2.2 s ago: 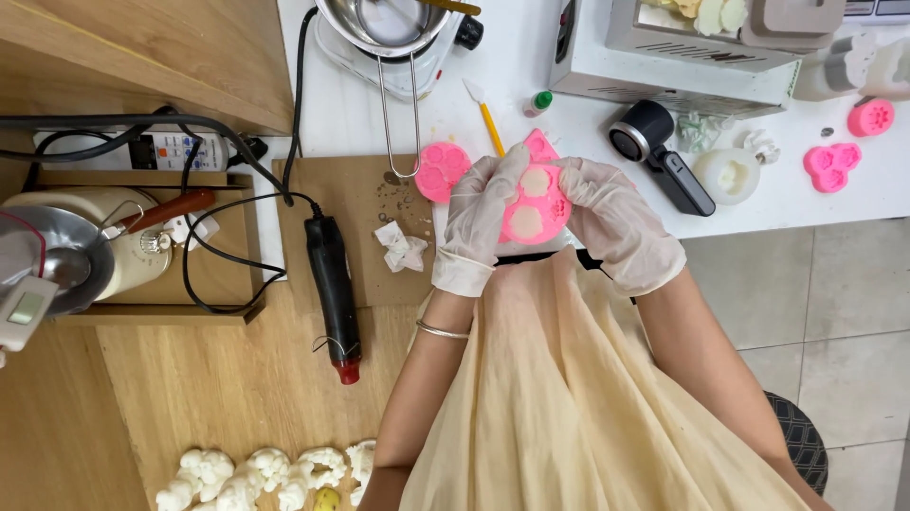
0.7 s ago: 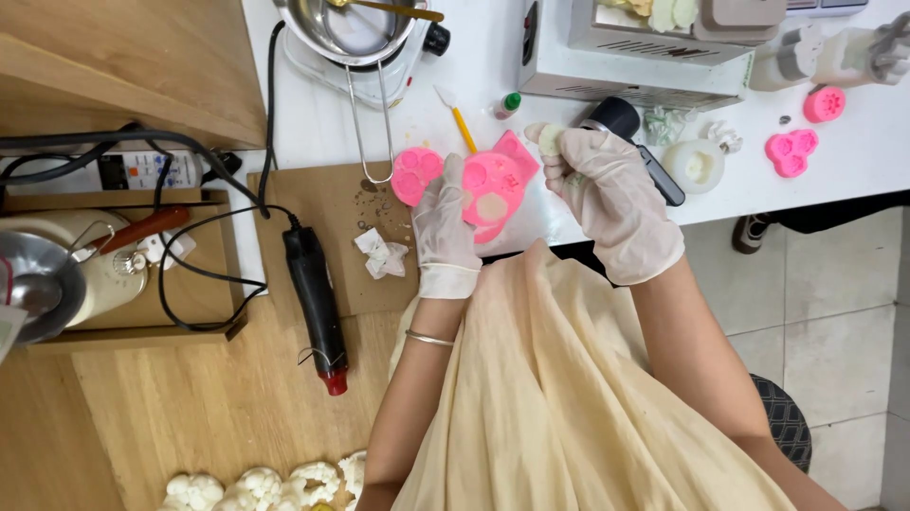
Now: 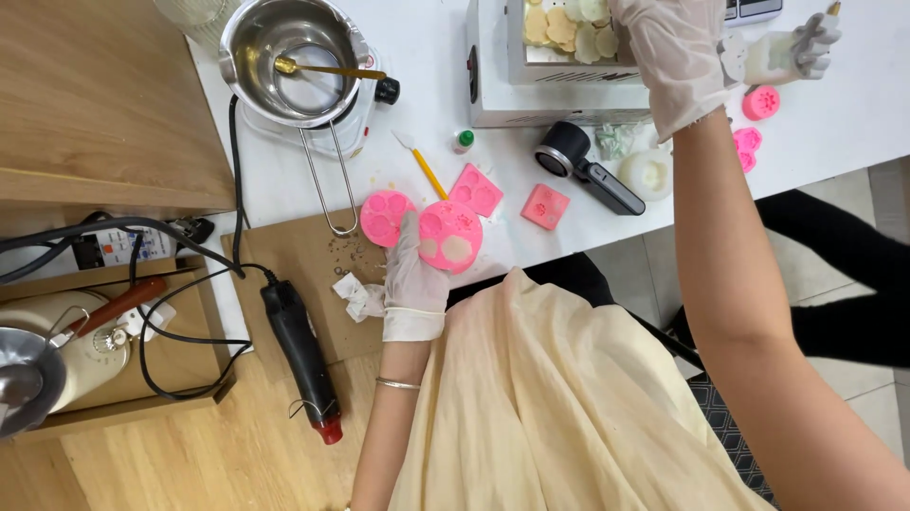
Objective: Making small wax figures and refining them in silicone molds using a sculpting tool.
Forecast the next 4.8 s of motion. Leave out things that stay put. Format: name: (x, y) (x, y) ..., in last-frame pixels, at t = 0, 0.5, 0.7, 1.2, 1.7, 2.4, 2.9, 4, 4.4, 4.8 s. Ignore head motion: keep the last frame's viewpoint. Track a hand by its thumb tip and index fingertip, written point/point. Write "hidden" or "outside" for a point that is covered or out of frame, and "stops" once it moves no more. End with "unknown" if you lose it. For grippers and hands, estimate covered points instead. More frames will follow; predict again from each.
round pink silicone flower mold: (449, 236) (472, 185) (482, 159) (462, 168) (450, 173) (424, 183) (430, 193) (461, 211) (451, 213) (444, 224)
small pale wax flower: (428, 247) (463, 211) (488, 189) (489, 191) (484, 175) (477, 153) (613, 42) hidden hidden hidden
larger pale wax flower: (456, 248) (489, 193) (503, 159) hidden hidden (441, 176) (447, 187) (478, 193) (469, 193) (450, 193)
left hand: (417, 227)/(415, 209) (430, 198)/(438, 185) (450, 184)/(456, 175) (456, 197)/(450, 180) (448, 200)/(443, 185) (412, 200)/(410, 195) (409, 215)/(408, 210) (461, 241)/(452, 201) (451, 240)/(445, 205) (443, 232)/(431, 200)
right hand: outside (572, 99)/(576, 70) (484, 206)/(493, 155) (475, 212)/(490, 164) (474, 203)/(471, 165) (491, 148)/(479, 153) outside/(635, 12) (470, 224)/(478, 163) (472, 220)/(466, 172) (456, 223)/(447, 194)

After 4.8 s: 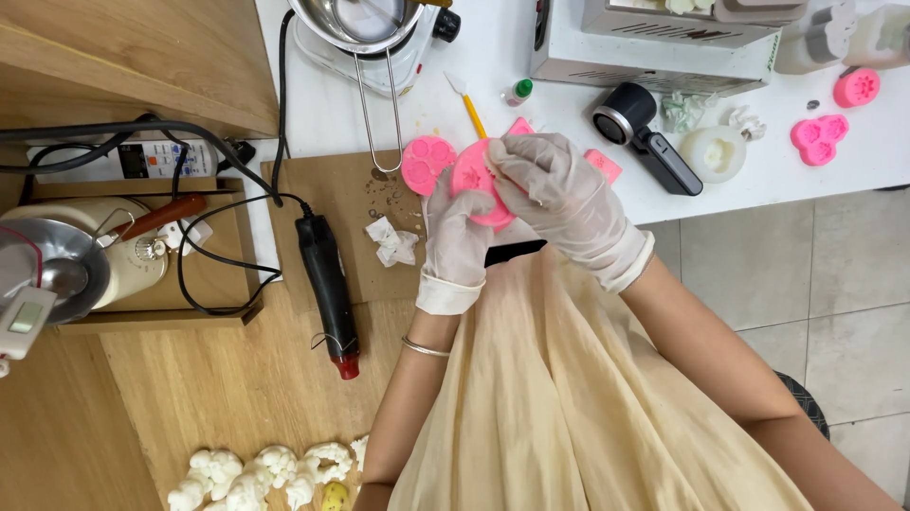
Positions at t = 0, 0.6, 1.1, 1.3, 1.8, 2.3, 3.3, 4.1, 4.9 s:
round pink silicone flower mold: (485, 183) (499, 191) (518, 195) (521, 197) (513, 196) (514, 198) (537, 178) (427, 148) (416, 158)
larger pale wax flower: (496, 150) (504, 160) (520, 164) (526, 163) hidden hidden (569, 151) (549, 140) (474, 187)
left hand: (482, 192)/(473, 157) (475, 145)/(484, 158) (488, 144)/(501, 162) (496, 148)/(499, 185) (494, 147)/(496, 185) (495, 148)/(495, 188) (507, 127)/(511, 172) (431, 144)/(388, 129) (471, 192)/(465, 175)
right hand: (499, 182)/(495, 150) (517, 189)/(509, 150) (521, 190)/(517, 150) (528, 190)/(523, 147) (528, 188)/(515, 146) (541, 206)/(516, 166) (565, 179)/(561, 144) (564, 181)/(559, 101) (482, 199)/(471, 171)

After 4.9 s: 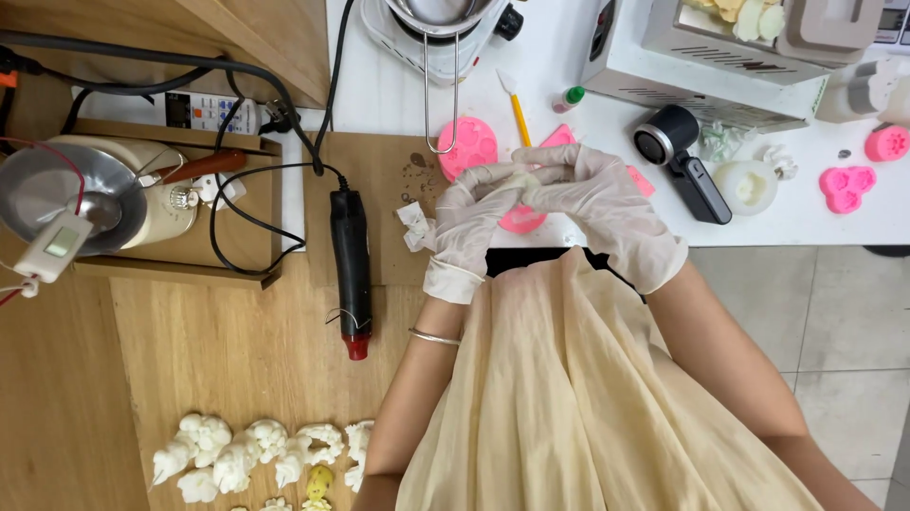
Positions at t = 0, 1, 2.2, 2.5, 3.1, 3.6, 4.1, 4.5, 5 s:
larger pale wax flower: (523, 180) (491, 206) (495, 198) (493, 199) (534, 176) outside outside hidden hidden
left hand: (518, 185)/(512, 169) (490, 210)/(478, 197) (480, 205)/(477, 190) (479, 208)/(477, 190) (492, 199)/(492, 178) (486, 216)/(490, 203) (492, 224)/(488, 215) (550, 230)/(552, 208) (544, 242)/(528, 209)
right hand: (534, 191)/(524, 163) (523, 194)/(515, 177) (514, 197)/(512, 202) (513, 200)/(512, 203) (556, 173)/(551, 174) outside outside (576, 228)/(551, 214) (598, 224)/(568, 202)

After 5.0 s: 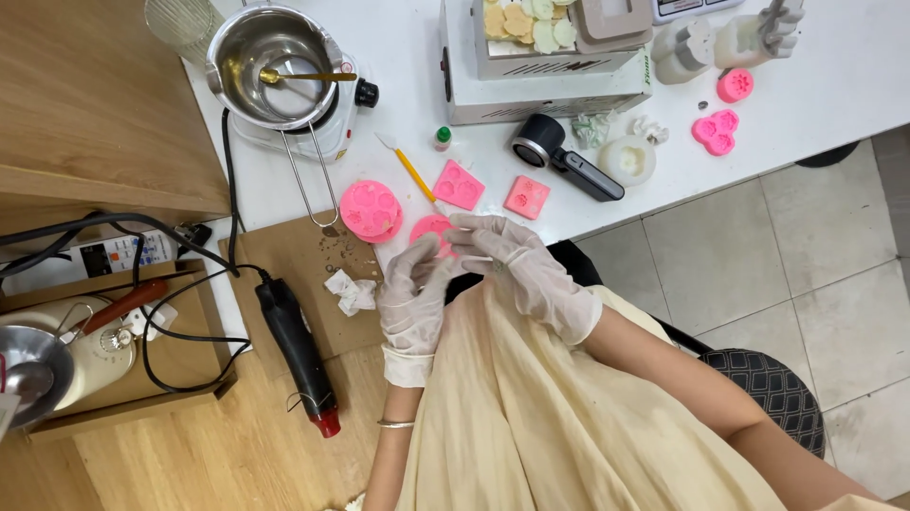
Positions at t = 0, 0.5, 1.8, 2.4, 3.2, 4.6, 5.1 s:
black handheld fan: (559, 156) (559, 156) (552, 146) (566, 146) (535, 235) (509, 231) (520, 229)
left hand: (451, 267)/(430, 243) (504, 275)/(492, 271) (457, 256)/(413, 212) (460, 259)/(408, 211) (457, 266)/(418, 214) (473, 274)/(431, 225) (477, 276)/(447, 229)
right hand: (478, 239)/(455, 227) (497, 238)/(468, 236) (578, 183)/(581, 159) (566, 167)/(584, 147) (538, 255)/(552, 220) (502, 262)/(516, 230) (513, 261)/(532, 231)

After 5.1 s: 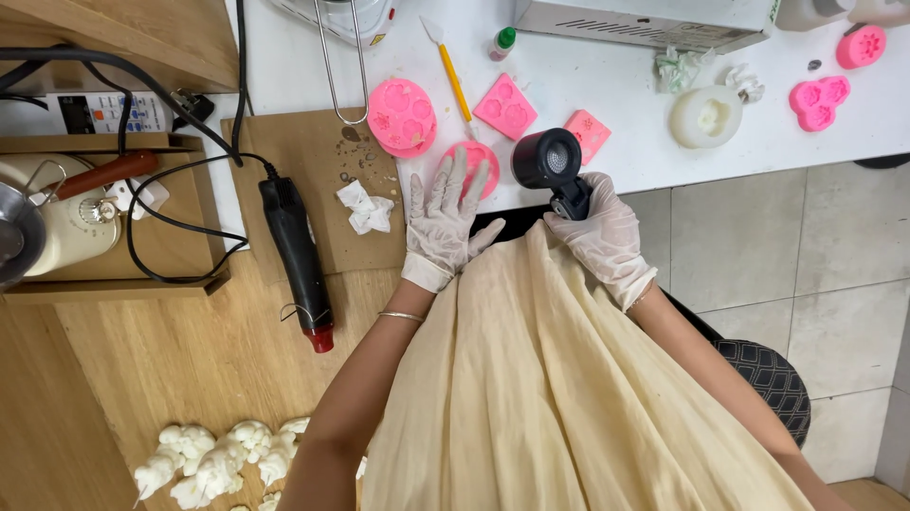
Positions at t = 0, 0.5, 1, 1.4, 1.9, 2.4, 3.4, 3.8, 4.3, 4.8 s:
black handheld fan: (562, 180) (558, 181) (555, 180) (556, 183) (556, 198) (674, 181) (753, 197) (815, 274) (797, 290) (797, 270)
square salmon-pink silicone mold: (586, 135) (586, 135) (586, 135) (586, 135) (586, 135) (591, 131) (694, 100) (733, 109) (668, 105) (657, 94)
left hand: (501, 223)/(480, 164) (502, 222)/(485, 166) (500, 214)/(464, 153) (499, 212)/(469, 153) (511, 211)/(492, 155) (607, 181)/(607, 121) (659, 151)/(688, 36) (657, 186)/(686, 73) (684, 185)/(619, 33) (659, 132)/(660, 63)
right hand: (548, 216)/(575, 185) (544, 216)/(572, 186) (543, 216)/(569, 187) (543, 216)/(568, 188) (546, 228)/(575, 194) (640, 205)/(673, 192) (691, 215)/(728, 199) (706, 256)/(771, 210) (681, 270)/(735, 225) (674, 272)/(754, 218)

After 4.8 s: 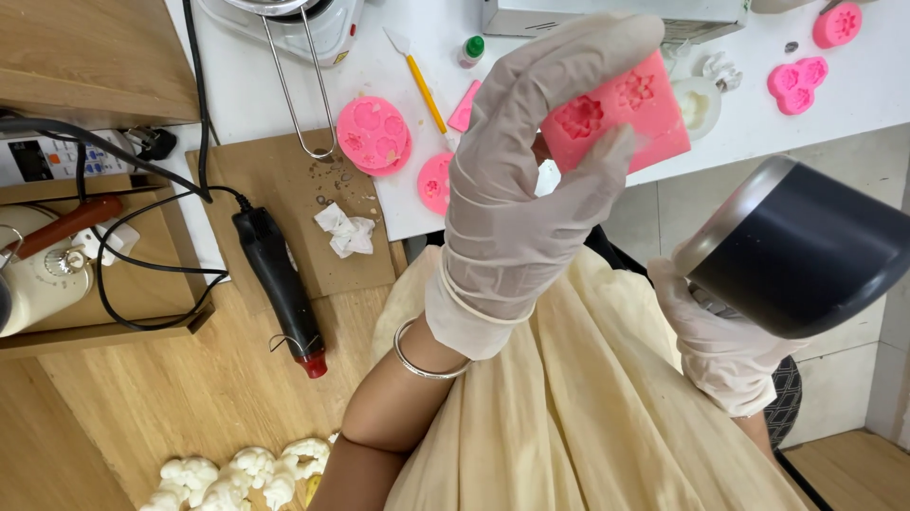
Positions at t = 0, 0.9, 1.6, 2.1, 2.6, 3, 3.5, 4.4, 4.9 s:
black handheld fan: (779, 265) (721, 243) (668, 219) (621, 147) (591, 153) (609, 158) (612, 156) (615, 127) (606, 117)
square salmon-pink silicone mold: (616, 116) (623, 110) (587, 156) (479, 145) (515, 128) (544, 117) (541, 133) (536, 142) (536, 142)
yellow-handled sculpting tool: (425, 92) (425, 92) (425, 92) (425, 92) (425, 92) (425, 92) (425, 92) (404, 73) (461, 155)
left hand: (625, 147)/(619, 78) (651, 134)/(631, 54) (594, 169)/(575, 122) (446, 142)/(460, 127) (477, 112)/(489, 106) (532, 99)/(531, 90) (558, 154)/(506, 104) (417, 101)/(410, 106) (474, 173)/(459, 183)
right hand: (657, 271)/(734, 214) (659, 228)/(725, 190) (630, 233)/(693, 208) (600, 189)/(620, 160) (580, 192)/(599, 148) (596, 194)/(621, 155) (593, 185)/(618, 152) (603, 162)/(632, 123) (605, 155)/(618, 105)

